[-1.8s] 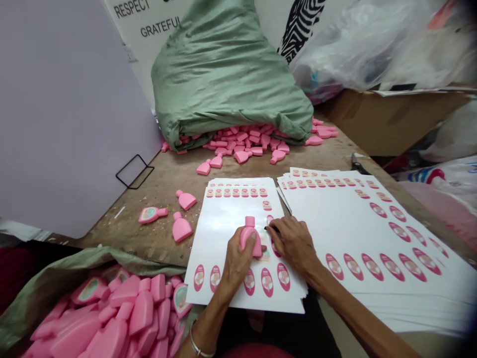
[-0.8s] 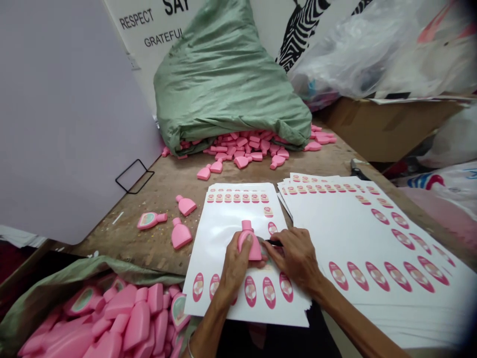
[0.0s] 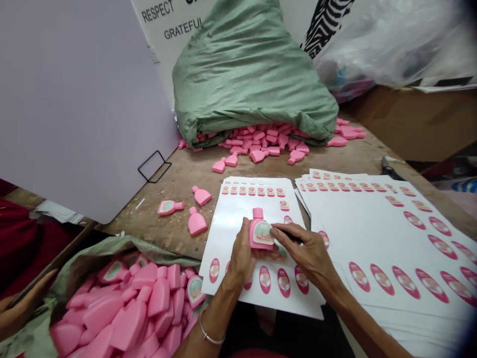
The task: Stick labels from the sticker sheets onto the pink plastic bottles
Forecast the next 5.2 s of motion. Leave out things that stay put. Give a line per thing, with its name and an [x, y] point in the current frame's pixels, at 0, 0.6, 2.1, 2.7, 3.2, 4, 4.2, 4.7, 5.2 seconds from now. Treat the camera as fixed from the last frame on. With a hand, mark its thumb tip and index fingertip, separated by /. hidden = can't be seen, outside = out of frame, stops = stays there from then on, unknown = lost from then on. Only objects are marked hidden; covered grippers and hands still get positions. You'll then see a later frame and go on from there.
pink plastic bottle: [260, 232] [257, 231] [195, 216] [186, 214] stops
pink plastic bottle: [219, 166] [219, 166] [217, 165] [238, 193] [244, 236] stops
small black tweezers: [289, 236] [282, 234] [223, 161] [245, 190] [273, 225] [274, 227] [270, 226] stops
green oval label: [262, 233] [258, 233] hidden [184, 214] stops
left hand: [247, 218]/[269, 225] [243, 217]/[265, 224] [197, 216]/[193, 207] [224, 199]/[231, 200] [250, 228]/[249, 226] stops
right hand: [273, 232]/[270, 229] [268, 231]/[265, 228] [218, 169]/[223, 158] [238, 200]/[234, 184] [270, 225]/[271, 226] [269, 226]/[271, 231] [267, 225]/[269, 229] [263, 227]/[266, 227] [267, 224]/[268, 226]

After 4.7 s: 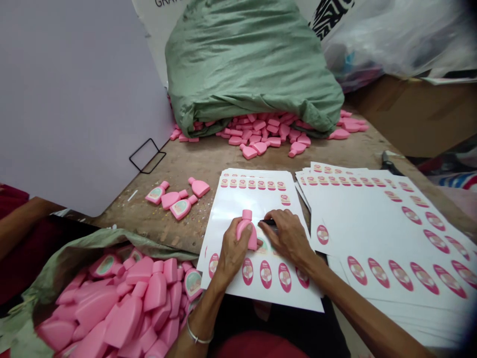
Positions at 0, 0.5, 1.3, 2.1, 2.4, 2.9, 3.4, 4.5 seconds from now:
pink plastic bottle: [247, 232] [247, 231] [246, 230] [246, 231] [241, 227] [248, 228] [247, 226] [204, 198]
small black tweezers: [268, 222] [270, 219] [274, 223] [271, 224] [293, 216] [274, 229] [271, 226] hidden
green oval label: [259, 229] [259, 229] [259, 229] [259, 227] [269, 214] [250, 230] [249, 227] hidden
left hand: [251, 223]/[252, 221] [251, 223]/[252, 221] [251, 224]/[252, 221] [250, 223]/[252, 221] [240, 218]/[248, 218] [230, 215]/[247, 214] [253, 225]/[250, 216] [212, 197]/[206, 187]
right hand: [264, 221]/[267, 222] [268, 219]/[268, 220] [272, 222]/[272, 225] [265, 225]/[271, 225] [275, 215]/[282, 220] [260, 228]/[258, 226] [260, 226]/[262, 220] [300, 146]/[305, 152]

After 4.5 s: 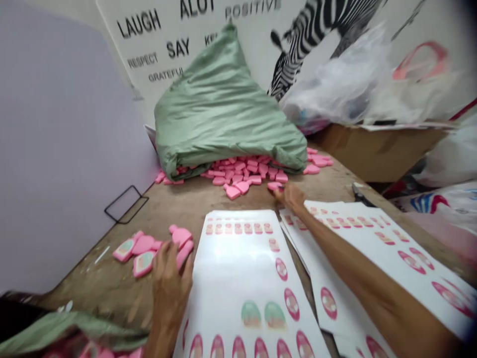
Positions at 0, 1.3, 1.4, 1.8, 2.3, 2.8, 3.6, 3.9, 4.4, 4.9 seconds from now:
pink plastic bottle: [275, 187] [259, 328] [259, 326] [258, 320] [255, 318] [255, 318] [247, 331] [184, 297] [162, 283] [162, 283]
pink plastic bottle: [233, 192] [233, 192] [233, 192] [233, 192] [233, 192] [233, 192] [233, 192] [233, 192] [226, 214] [236, 314]
small black tweezers: hidden [294, 303] [295, 304] [291, 302] [301, 308] [292, 319] [269, 266] [247, 201] [236, 216] [271, 295]
green oval label: [274, 315] [274, 315] [274, 315] [276, 314] [268, 311] [258, 320] [249, 332] [188, 296] hidden hidden
left hand: [191, 256]/[185, 242] [269, 319]/[266, 310] [269, 318]/[266, 310] [268, 311]/[265, 305] [239, 293]/[262, 295] [234, 294]/[261, 291] [261, 342]/[262, 318] [180, 282]/[188, 283] [190, 279]/[190, 265] [238, 307]/[239, 299]
right hand: [277, 187]/[283, 192] [291, 302]/[292, 305] [290, 302]/[292, 305] [281, 303]/[290, 304] [280, 301]/[278, 295] [269, 311]/[265, 304] [254, 286]/[256, 255] [239, 205]/[244, 202] [225, 231]/[234, 216] [267, 293]/[269, 290]

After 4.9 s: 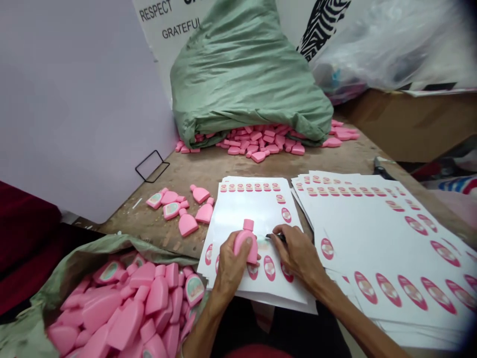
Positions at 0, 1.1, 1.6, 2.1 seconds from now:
small black tweezers: [277, 236] [298, 232] [279, 240] [275, 240]
green oval label: [263, 246] [272, 231] [252, 244] hidden
right hand: [274, 233]/[275, 233] [277, 228]/[284, 234] [262, 237]/[259, 236] [261, 237]/[259, 234]

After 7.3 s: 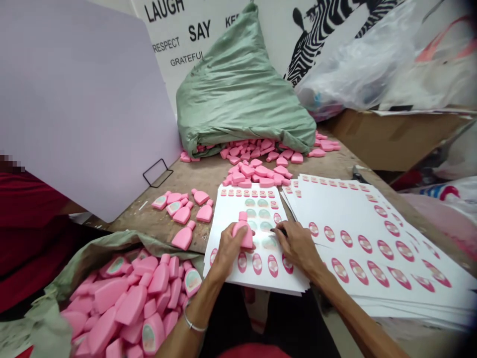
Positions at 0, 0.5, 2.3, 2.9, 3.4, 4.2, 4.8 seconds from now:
pink plastic bottle: [243, 232] [258, 241] [259, 238] [238, 237] [193, 213] [193, 221] [193, 221]
small black tweezers: [278, 231] [283, 240] [283, 239] [275, 211] [246, 182] [270, 234] [267, 239]
green oval label: [268, 243] [268, 243] [261, 243] [240, 240] hidden hidden hidden
left hand: [246, 226]/[248, 229] [263, 232]/[265, 235] [245, 223]/[261, 230] [244, 232]/[245, 232] [200, 211]/[189, 202] [244, 230]/[244, 233] [247, 234]/[246, 234]
right hand: [279, 229]/[279, 232] [281, 238]/[280, 241] [269, 237]/[266, 234] [260, 214]/[264, 207] [243, 186]/[247, 182] [267, 233]/[268, 234] [262, 238]/[266, 240]

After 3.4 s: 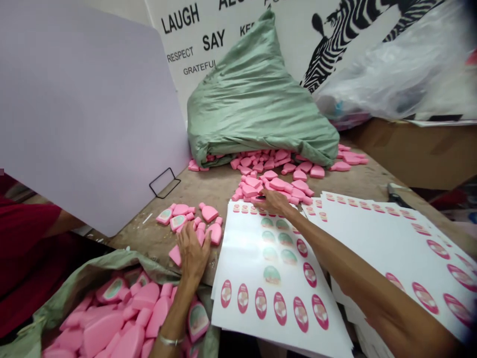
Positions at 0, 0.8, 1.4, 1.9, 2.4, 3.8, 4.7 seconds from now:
pink plastic bottle: [200, 235] [199, 244] stops
pink plastic bottle: hidden [256, 274] [257, 277] [260, 281] [262, 284] [207, 261] [207, 261]
pink plastic bottle: hidden hidden hidden hidden hidden [282, 267] [279, 257]
small black tweezers: [260, 198] [293, 271] [290, 277] [299, 285] [291, 287] [310, 246] [306, 257]
green oval label: [272, 275] [272, 275] [272, 275] [269, 282] [264, 285] [208, 262] [208, 262]
left hand: [208, 233]/[196, 222] [262, 268]/[262, 269] [266, 273]/[263, 269] [245, 263]/[266, 270] [254, 270]/[268, 271] [273, 266]/[268, 250] [288, 250]/[285, 251]
right hand: [256, 203]/[261, 198] [290, 271]/[291, 271] [283, 276]/[289, 278] [284, 279]/[281, 273] [277, 286]/[273, 278] [302, 255]/[295, 249] [302, 255]/[304, 258]

